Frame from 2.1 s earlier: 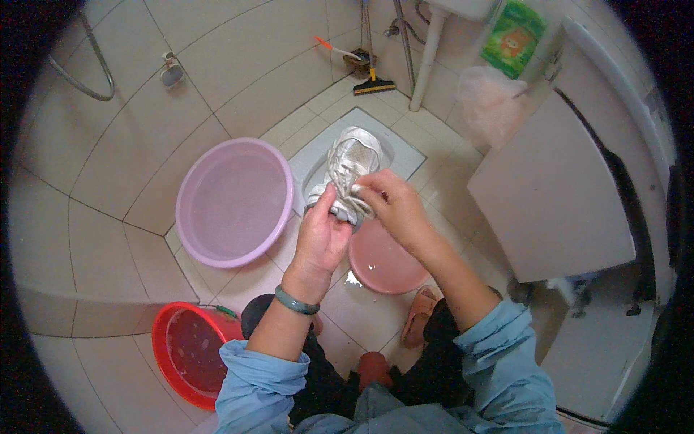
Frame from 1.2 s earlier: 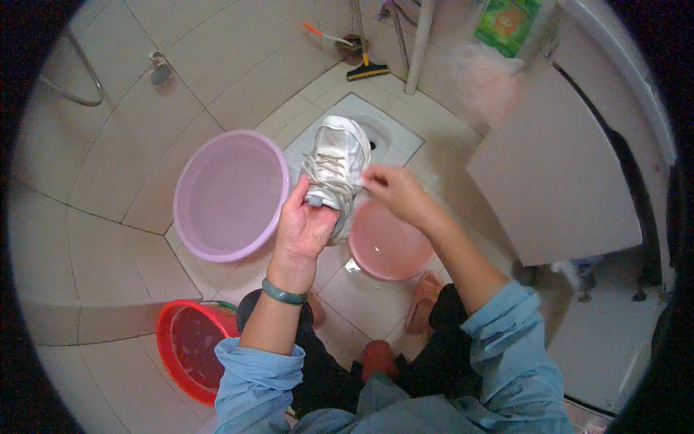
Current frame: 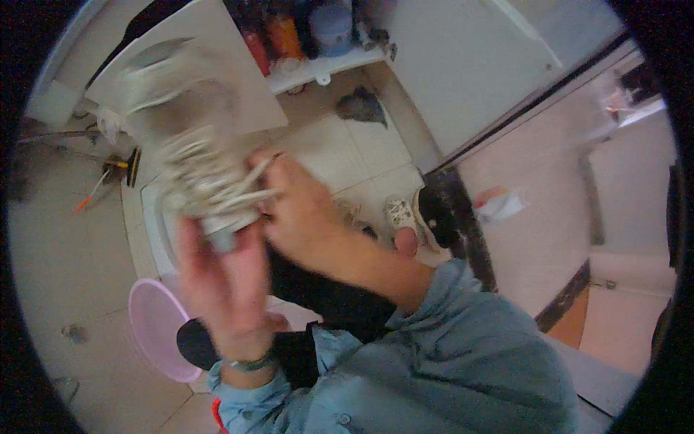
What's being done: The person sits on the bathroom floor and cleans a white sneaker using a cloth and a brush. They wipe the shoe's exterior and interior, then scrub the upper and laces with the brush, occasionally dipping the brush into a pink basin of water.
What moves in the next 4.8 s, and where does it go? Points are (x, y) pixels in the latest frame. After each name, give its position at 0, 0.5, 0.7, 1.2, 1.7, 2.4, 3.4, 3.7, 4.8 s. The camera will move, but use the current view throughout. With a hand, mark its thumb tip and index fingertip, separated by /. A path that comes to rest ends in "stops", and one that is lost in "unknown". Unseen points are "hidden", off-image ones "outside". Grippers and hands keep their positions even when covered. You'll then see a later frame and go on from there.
white sneaker: (195, 146) (437, 230) (470, 269) (482, 270) (474, 261) (486, 276) stops
small white wiping cloth: hidden hidden hidden hidden hidden (439, 246) (323, 80) (328, 79) (332, 68)
left hand: (178, 222)/(186, 176) (299, 239)/(325, 217) (205, 247)/(222, 225) (176, 256)/(191, 237) (181, 253)/(195, 236) (180, 280)/(189, 267) (197, 314)/(200, 307) (198, 313)/(201, 305) (214, 303)/(225, 285)
right hand: (255, 205)/(255, 165) (460, 248)/(458, 231) (482, 286)/(484, 278) (485, 281)/(491, 278) (473, 279)/(477, 280) (437, 243)/(436, 238) (329, 72)/(327, 64) (332, 70)/(330, 64) (381, 216)/(380, 203)

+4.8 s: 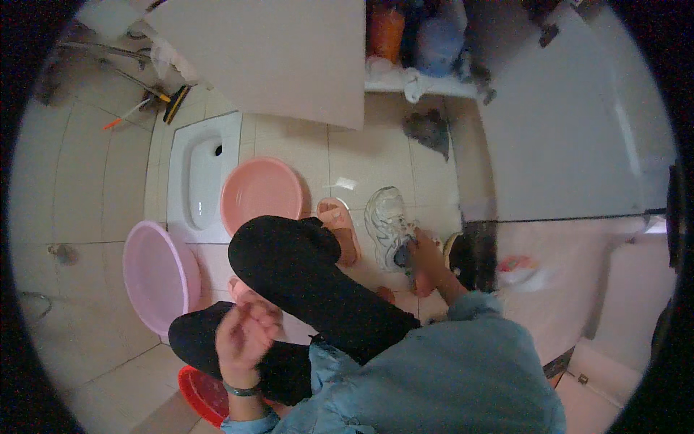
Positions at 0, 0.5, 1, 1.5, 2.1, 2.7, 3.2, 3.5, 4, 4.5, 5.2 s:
white sneaker: (479, 331) (479, 331) (479, 331) (479, 331) (479, 331) (492, 303) (491, 312) (481, 316) (121, 244) (238, 234) (241, 255)
white sneaker: (390, 228) (390, 194) (208, 176) (80, 235) (118, 168) (317, 301) (314, 290) (361, 280) stops
left hand: (232, 307)/(248, 293) (391, 269)/(403, 247) (239, 262)/(217, 208) (118, 261)/(128, 216) (139, 222)/(143, 191) (292, 285)/(288, 272) (297, 288)/(290, 279) (252, 245)/(240, 246) (251, 329)/(284, 260) (237, 269)/(239, 247) (248, 226)/(276, 204)
right hand: (410, 246)/(414, 232) (402, 231)/(415, 192) (257, 221)/(267, 156) (165, 255)/(159, 188) (280, 233)/(270, 198) (481, 318)/(481, 320) (492, 317)/(492, 320) (490, 313)/(489, 311) (307, 235)/(291, 216) (315, 187)/(310, 178) (348, 212)/(337, 195)

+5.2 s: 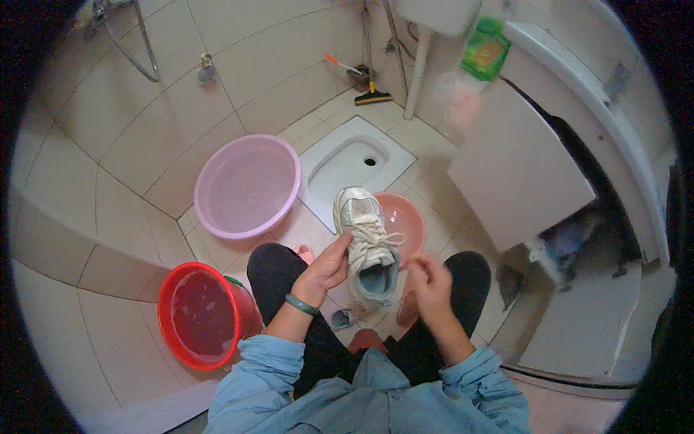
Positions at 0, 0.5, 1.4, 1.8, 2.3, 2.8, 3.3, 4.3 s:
white sneaker: (365, 244) (396, 246) (455, 232) (442, 245) (438, 242) (429, 245) (446, 259) (376, 252)
small white wiping cloth: (492, 227) (492, 227) (492, 227) (492, 227) (492, 227) (540, 243) (510, 278) (386, 215)
left hand: (352, 230)/(369, 231) (340, 225)/(348, 226) (392, 263)/(396, 235) (365, 279)/(368, 256) (373, 275)/(371, 252) (364, 277)/(359, 251) (367, 272)/(371, 248) (376, 243)/(380, 240)
right hand: (407, 265)/(407, 253) (418, 232)/(420, 218) (415, 226)/(430, 208) (500, 270)/(500, 266) (511, 225)/(519, 220) (530, 246)/(530, 240) (511, 253)/(499, 262) (383, 232)/(381, 221)

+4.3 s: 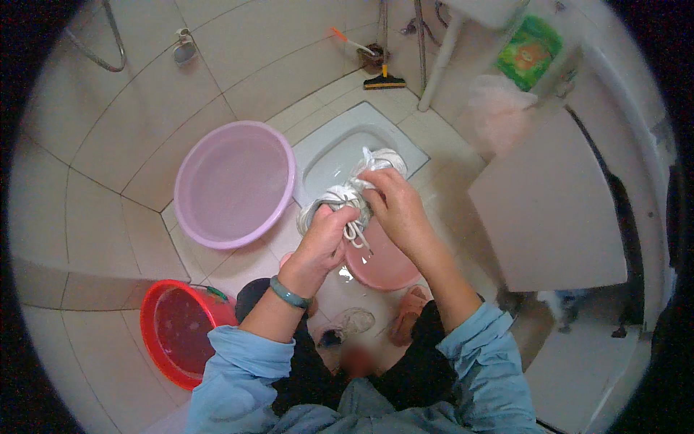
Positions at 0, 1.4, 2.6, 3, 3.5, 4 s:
white sneaker: (347, 197) (345, 190) (319, 157) (333, 166) (352, 218) (378, 199)
small white wiping cloth: (371, 166) (355, 167) (371, 188) (373, 163) (368, 160) (442, 196)
left hand: (358, 205)/(364, 202) (347, 186)/(355, 180) (289, 171)/(298, 164) (310, 175)/(318, 166) (372, 205)/(376, 199) (354, 199)/(364, 194)
right hand: (368, 191)/(366, 178) (357, 169)/(359, 156) (388, 179)/(390, 171) (385, 170)/(384, 153) (382, 167)/(381, 157) (449, 171)/(442, 168)

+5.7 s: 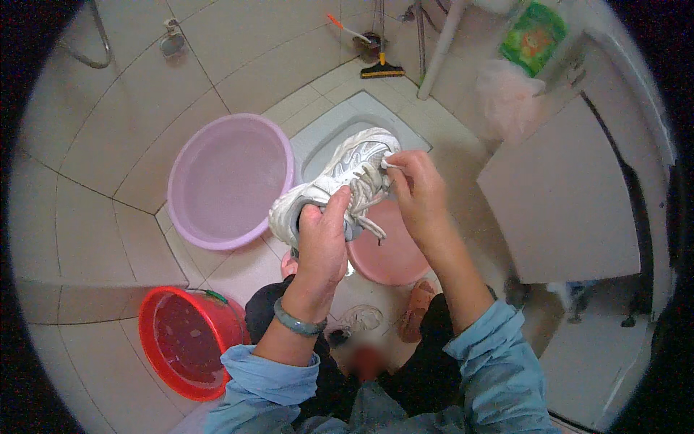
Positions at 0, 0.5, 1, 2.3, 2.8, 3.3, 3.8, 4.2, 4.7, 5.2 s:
white sneaker: (338, 184) (350, 183) (354, 189) (370, 196) (364, 219) (332, 169) (354, 181) (343, 188) (344, 191) (370, 195)
small white wiping cloth: (387, 163) (434, 136) (408, 163) (413, 138) (404, 174) (416, 195) (389, 154) (384, 165) (383, 153) (428, 166)
left hand: (346, 188)/(355, 178) (340, 186)/(352, 177) (354, 186)/(369, 178) (370, 193)/(379, 188) (368, 206)/(379, 201) (300, 177)/(316, 166) (334, 183)/(350, 175) (353, 187)/(362, 179) (347, 184)/(358, 179) (357, 194)/(373, 187)
right hand: (393, 175)/(393, 164) (432, 145)/(434, 133) (407, 169)/(410, 151) (427, 141)/(429, 138) (397, 189)/(397, 182) (424, 193)/(422, 184) (399, 167)/(396, 152) (384, 164)/(388, 157) (381, 151)/(386, 152) (443, 130)/(439, 124)

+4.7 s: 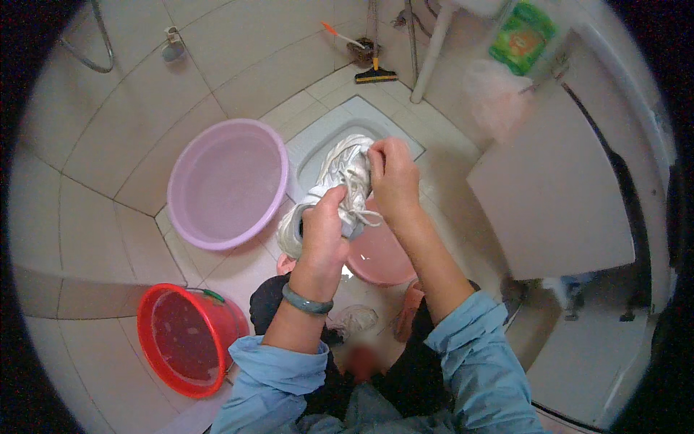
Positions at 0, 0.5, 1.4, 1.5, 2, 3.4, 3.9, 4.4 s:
white sneaker: (336, 190) (360, 194) (363, 203) (363, 198) (365, 201) (361, 212) (374, 221) (374, 219)
small white wiping cloth: (372, 154) (415, 166) (435, 141) (438, 146) (381, 160) (392, 198) (399, 210) (410, 176)
left hand: (339, 183)/(349, 179) (349, 192)/(363, 186) (349, 200)/(364, 195) (346, 197)/(362, 193) (344, 197)/(359, 189) (354, 208)/(371, 208) (362, 212)/(377, 210) (360, 216)/(375, 216)
right hand: (370, 153)/(375, 154) (428, 132)/(425, 126) (446, 133)/(442, 128) (446, 142)/(441, 134) (382, 175)/(383, 165) (390, 193)/(394, 182) (408, 188)/(407, 177) (411, 161)/(401, 160)

